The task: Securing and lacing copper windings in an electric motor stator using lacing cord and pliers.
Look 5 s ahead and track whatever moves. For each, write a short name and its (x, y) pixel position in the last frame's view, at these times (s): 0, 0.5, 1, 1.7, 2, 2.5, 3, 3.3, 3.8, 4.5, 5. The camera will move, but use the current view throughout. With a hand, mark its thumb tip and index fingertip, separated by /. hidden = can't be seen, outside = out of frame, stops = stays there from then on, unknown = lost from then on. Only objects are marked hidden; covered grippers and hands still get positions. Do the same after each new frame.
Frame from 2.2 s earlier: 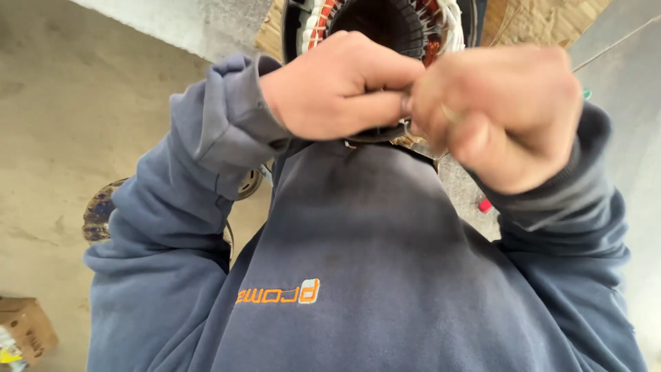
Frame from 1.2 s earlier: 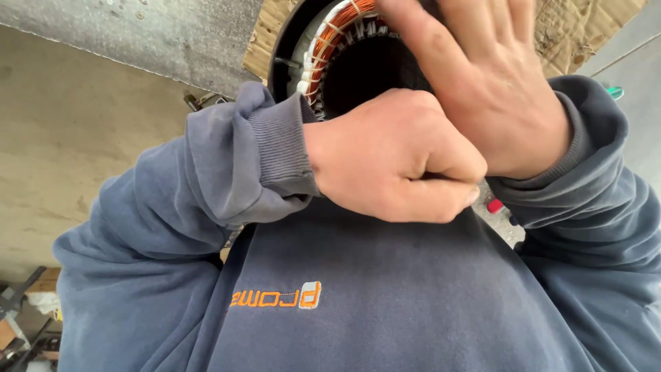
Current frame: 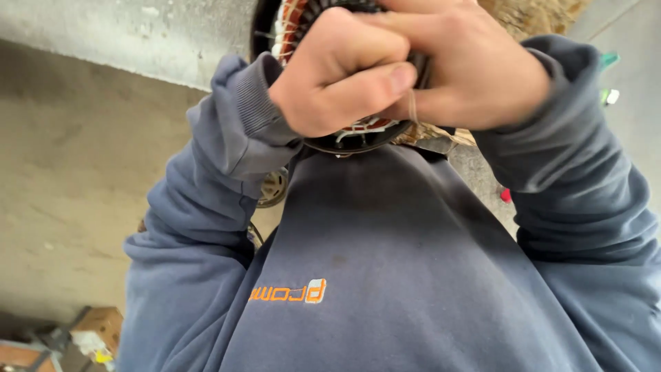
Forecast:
white lacing cord: (412, 105) (460, 146) (451, 146) (416, 133) (444, 91) (415, 133) (415, 133) (415, 133) (415, 133) (427, 75) (447, 112)
left hand: (404, 75)/(352, 98) (455, 139)/(405, 123) (427, 133)/(435, 91) (384, 105)/(402, 93) (382, 97)/(396, 94) (381, 93)/(387, 87) (382, 96)/(387, 85) (385, 100)/(387, 91) (382, 99)/(388, 91) (388, 102)/(399, 96) (394, 108)/(404, 104)
right hand: (389, 89)/(381, 48) (448, 110)/(444, 87) (415, 121)/(424, 105) (428, 156)/(426, 145) (505, 104)/(474, 88) (409, 69)/(426, 56) (397, 57)/(414, 63) (400, 59)/(417, 60) (416, 90)/(430, 80) (467, 124)/(461, 74) (484, 142)/(477, 132)

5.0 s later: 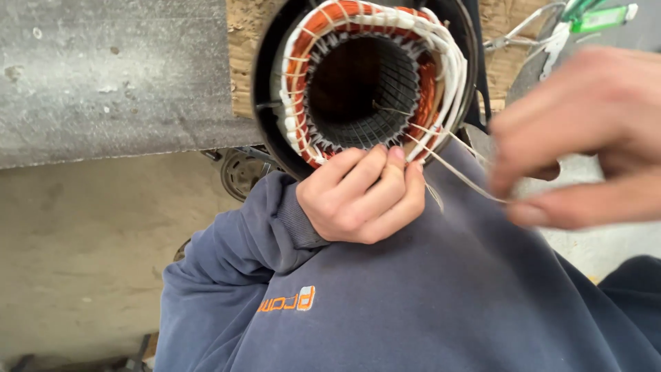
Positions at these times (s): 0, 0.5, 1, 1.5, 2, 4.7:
white lacing cord: (460, 174) (485, 166) (457, 138) (426, 132) (420, 151) (473, 32)
left hand: (396, 164)/(407, 160) (398, 157)/(412, 156) (395, 164)/(417, 158) (397, 161)/(411, 153) (399, 157)/(410, 149) (394, 151)/(419, 146)
right hand: (504, 201)/(495, 184) (546, 214)/(533, 188) (497, 191)/(466, 136) (434, 116)/(453, 96) (431, 103)/(448, 103) outside

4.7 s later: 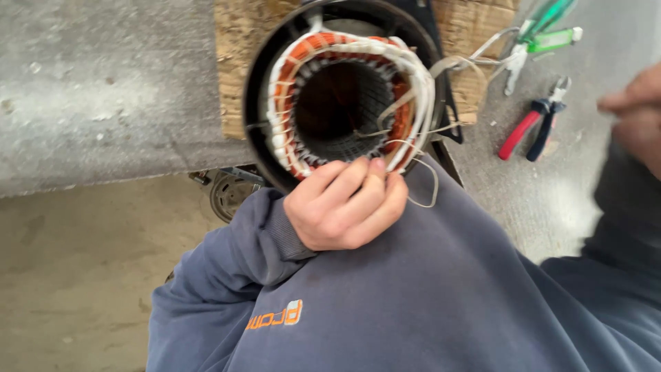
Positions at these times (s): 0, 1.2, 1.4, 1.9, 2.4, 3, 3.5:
red and blue handled pliers: (543, 114) (511, 158) (505, 188) (433, 196) (410, 180) hidden hidden
white lacing cord: (439, 70) (422, 144) (422, 144) (422, 144) (422, 144) (448, 37) (462, 145)
left hand: (373, 175)/(393, 170) (395, 193)/(412, 186) (396, 193)/(412, 186) (394, 190)/(409, 182) (395, 192)/(411, 185) (412, 152)/(383, 148) (416, 162)/(410, 158)
right hand: (613, 111)/(614, 104) (489, 176)/(523, 161) (479, 199)/(519, 182) (417, 210)/(441, 189) (400, 184)/(414, 168) (485, 126)/(541, 73) (559, 137)/(548, 128)

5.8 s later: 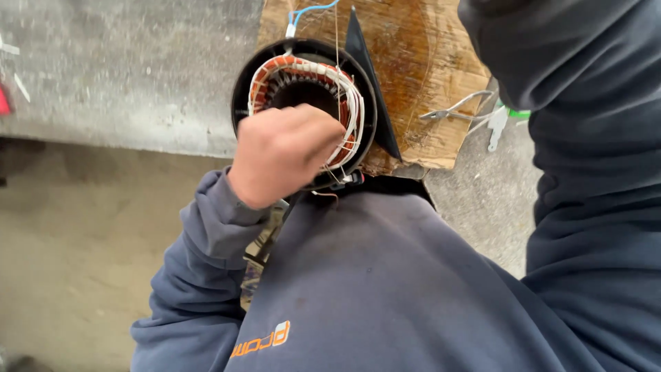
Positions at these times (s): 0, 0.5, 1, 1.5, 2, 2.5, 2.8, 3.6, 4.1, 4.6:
white lacing cord: (338, 72) (351, 98) (391, 127) (402, 148) (403, 130) (401, 127) (406, 130) (412, 137) (413, 142) (337, 149)
thin copper wire lacing needle: hidden hidden (432, 170) (421, 163) (429, 157) (432, 151) (437, 145) (447, 156) (450, 152) hidden
left hand: (340, 136)/(337, 133) (310, 129)/(317, 129) (345, 141)/(343, 129) (326, 163)/(326, 154) (306, 141)/(309, 126) (299, 145)/(304, 130) (300, 147)/(301, 133) (298, 143)/(306, 132) (300, 146)/(306, 136) (305, 150)/(314, 144)

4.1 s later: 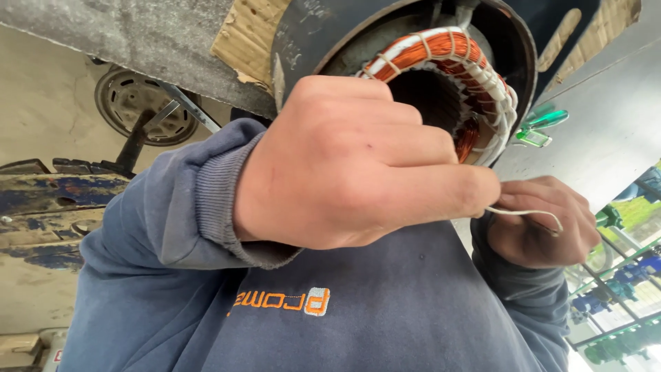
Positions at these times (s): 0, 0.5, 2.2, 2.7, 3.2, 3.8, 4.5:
white lacing cord: (529, 213) (503, 243) (496, 170) (456, 185) (409, 103) (470, 237) (464, 232)
left hand: (430, 188)/(466, 194) (444, 209)/(471, 216) (435, 232)/(451, 235) (431, 219)/(443, 218) (419, 210)/(434, 209) (448, 234)/(451, 225) (445, 241)/(453, 234)
right hand: (498, 197)/(510, 192) (455, 199)/(482, 185) unknown

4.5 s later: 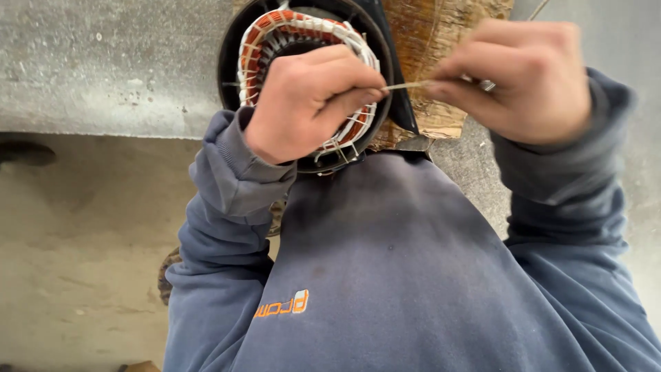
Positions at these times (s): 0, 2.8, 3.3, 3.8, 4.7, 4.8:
white lacing cord: (405, 86) (298, 68) (341, 69) (386, 80) stops
left hand: (377, 94)/(378, 83) (307, 76)/(303, 77) (306, 81)/(305, 78) (330, 90)/(329, 79) (345, 83)/(349, 64) (344, 81)/(350, 60)

